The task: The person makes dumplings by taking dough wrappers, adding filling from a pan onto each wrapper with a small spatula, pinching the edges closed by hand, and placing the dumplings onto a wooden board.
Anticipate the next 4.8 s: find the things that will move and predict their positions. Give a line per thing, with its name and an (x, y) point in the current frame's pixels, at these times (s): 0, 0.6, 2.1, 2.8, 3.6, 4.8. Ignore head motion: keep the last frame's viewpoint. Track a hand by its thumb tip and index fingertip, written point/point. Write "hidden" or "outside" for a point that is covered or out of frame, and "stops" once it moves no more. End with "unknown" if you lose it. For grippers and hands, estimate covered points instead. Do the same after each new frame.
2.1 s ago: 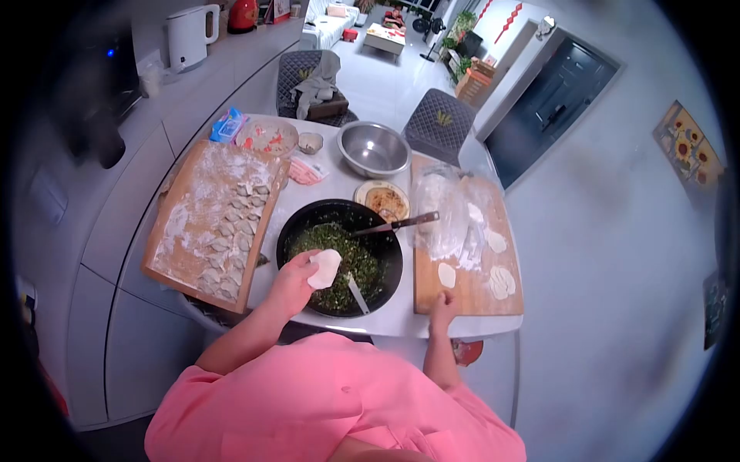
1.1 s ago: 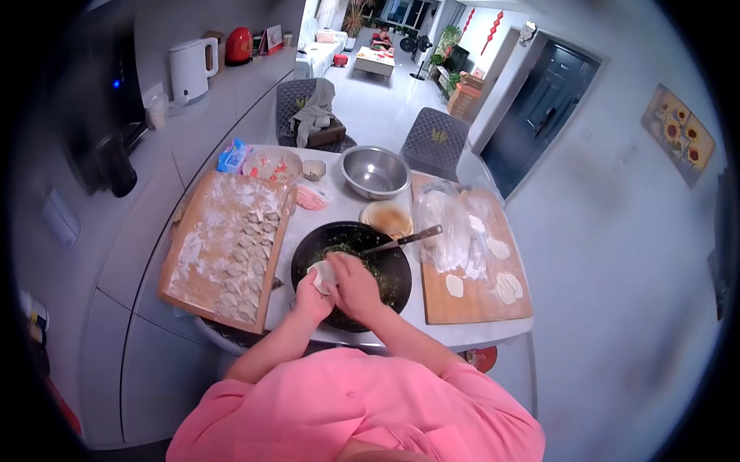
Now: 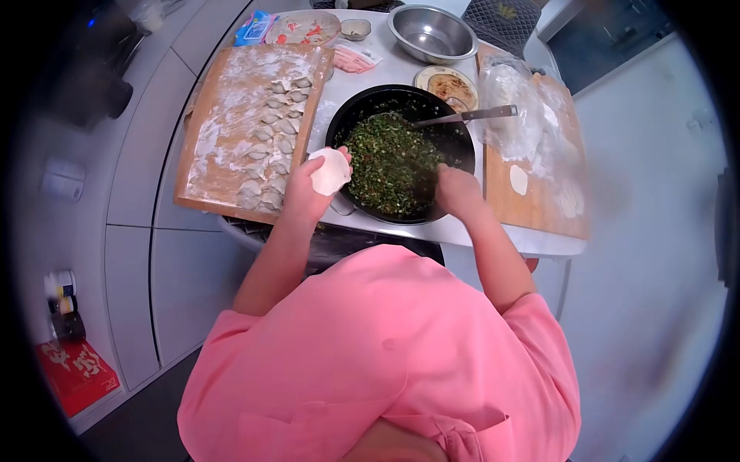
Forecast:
round white dough wrapper (dumpling): (330, 171) (340, 178) (368, 156) (361, 155) (372, 154) (384, 164)
small metal spatula: (414, 185) (409, 181) (386, 165) (394, 164) (420, 181) hidden
left hand: (324, 161)/(333, 146) (330, 167)/(343, 159) (351, 144)/(365, 136) (343, 147)/(360, 134) (354, 145)/(375, 134) (393, 166)/(397, 156)
right hand: (444, 182)/(445, 179) (416, 181)/(416, 184) (413, 192)/(394, 167) (426, 192)/(408, 170) (422, 186)/(416, 166) (402, 164)/(402, 162)

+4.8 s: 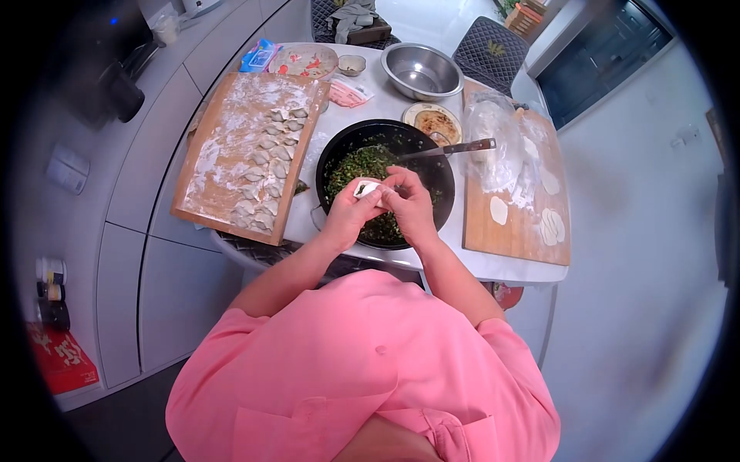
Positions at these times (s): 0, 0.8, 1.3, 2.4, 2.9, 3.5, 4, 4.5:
round white dough wrapper (dumpling): (368, 189) (368, 194) (371, 202) (368, 227) (357, 216) (219, 200) (221, 211) (220, 212)
left hand: (376, 191)/(380, 183) (365, 195)/(375, 185) (363, 190)/(376, 182) (365, 206)/(394, 194) (352, 201)/(372, 195) (225, 194)/(228, 191) (219, 212)/(221, 209) (204, 202)/(209, 189)
right hand: (383, 190)/(384, 188) (364, 201)/(362, 190) (379, 191)/(367, 200) (374, 200)/(357, 234) (363, 200)/(356, 228) (355, 224)/(368, 189) (392, 202)/(397, 195) (507, 218)/(506, 222)

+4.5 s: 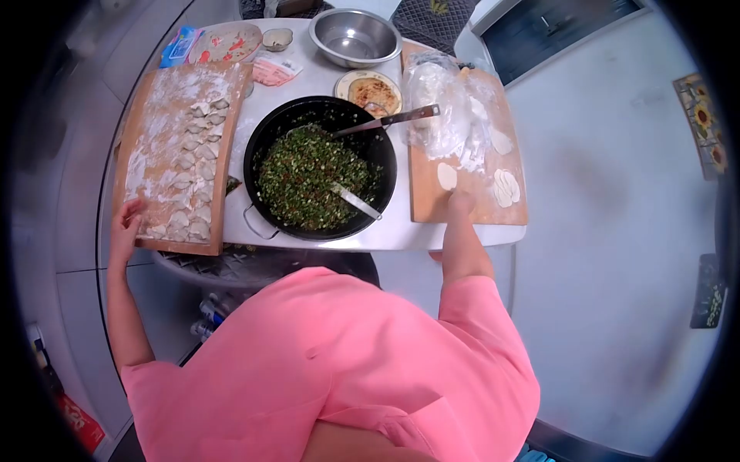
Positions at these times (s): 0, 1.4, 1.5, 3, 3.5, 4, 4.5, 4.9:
round white dough wrapper (dumpling): (446, 176) (257, 198) (259, 200) (287, 163) (300, 169) (293, 171) (276, 168) (275, 179)
small metal spatula: (357, 202) (365, 184) (364, 184) (306, 178) (300, 172) (314, 171) (351, 186) (329, 185)
left hand: (138, 219)/(140, 204) (243, 197)/(248, 184) (246, 200)/(250, 186) (254, 149)/(273, 145) (256, 152)/(283, 151) (254, 154)/(278, 153) (240, 159)/(258, 153) (236, 167)/(258, 162)
right hand: (457, 186)/(456, 190) (367, 193)/(367, 188) (366, 192)/(367, 188) (334, 203)/(315, 185) (323, 196)/(307, 179) (335, 193)/(327, 180) (356, 190)/(356, 188) (338, 189)/(332, 190)

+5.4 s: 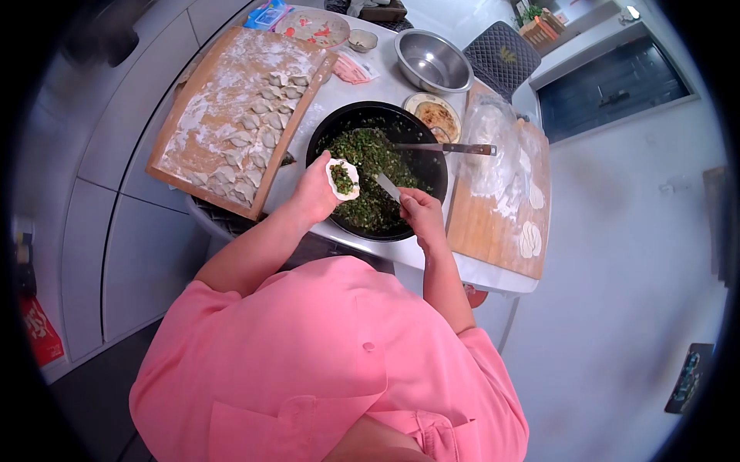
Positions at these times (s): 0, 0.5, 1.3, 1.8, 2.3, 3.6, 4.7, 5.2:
round white dough wrapper (dumpling): (342, 179) (355, 175) (345, 164) (347, 169) (341, 166) (368, 200) (361, 211) (364, 221)
small metal spatula: (390, 188) (370, 182) (362, 176) (359, 177) (358, 177) hidden hidden hidden
left hand: (331, 152)/(350, 156) (339, 149)/(364, 152) (329, 139)/(353, 143) (327, 142)/(352, 147) (322, 139)/(347, 146) (364, 183)/(381, 189) (369, 194)/(391, 189) (368, 191)/(394, 193)
right hand: (404, 197)/(396, 193) (385, 209)/(380, 190) (378, 210)/(370, 187) (376, 204)/(368, 185) (375, 204)/(370, 186) (376, 195)/(377, 192) (370, 197)/(352, 217) (380, 195)/(352, 213)

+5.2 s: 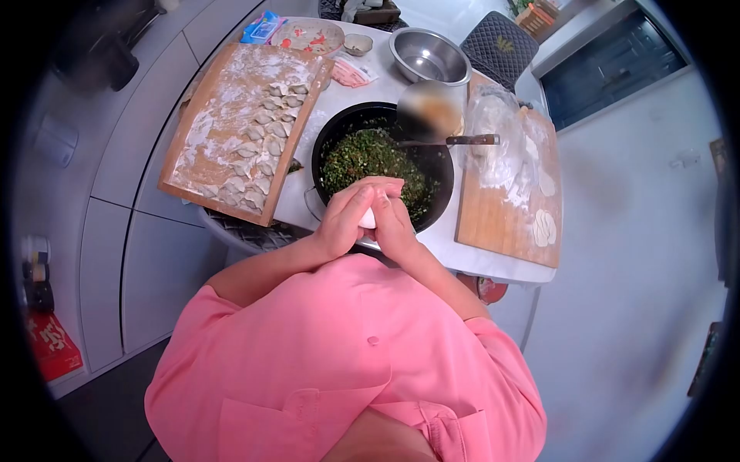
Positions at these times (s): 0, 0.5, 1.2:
round white dough wrapper (dumpling): (368, 217) (368, 234) (238, 169)
left hand: (368, 186)/(395, 187) (364, 212)/(397, 201) (240, 162)/(244, 159)
right hand: (380, 190)/(356, 211) (365, 209)/(348, 197) (374, 197)/(367, 196)

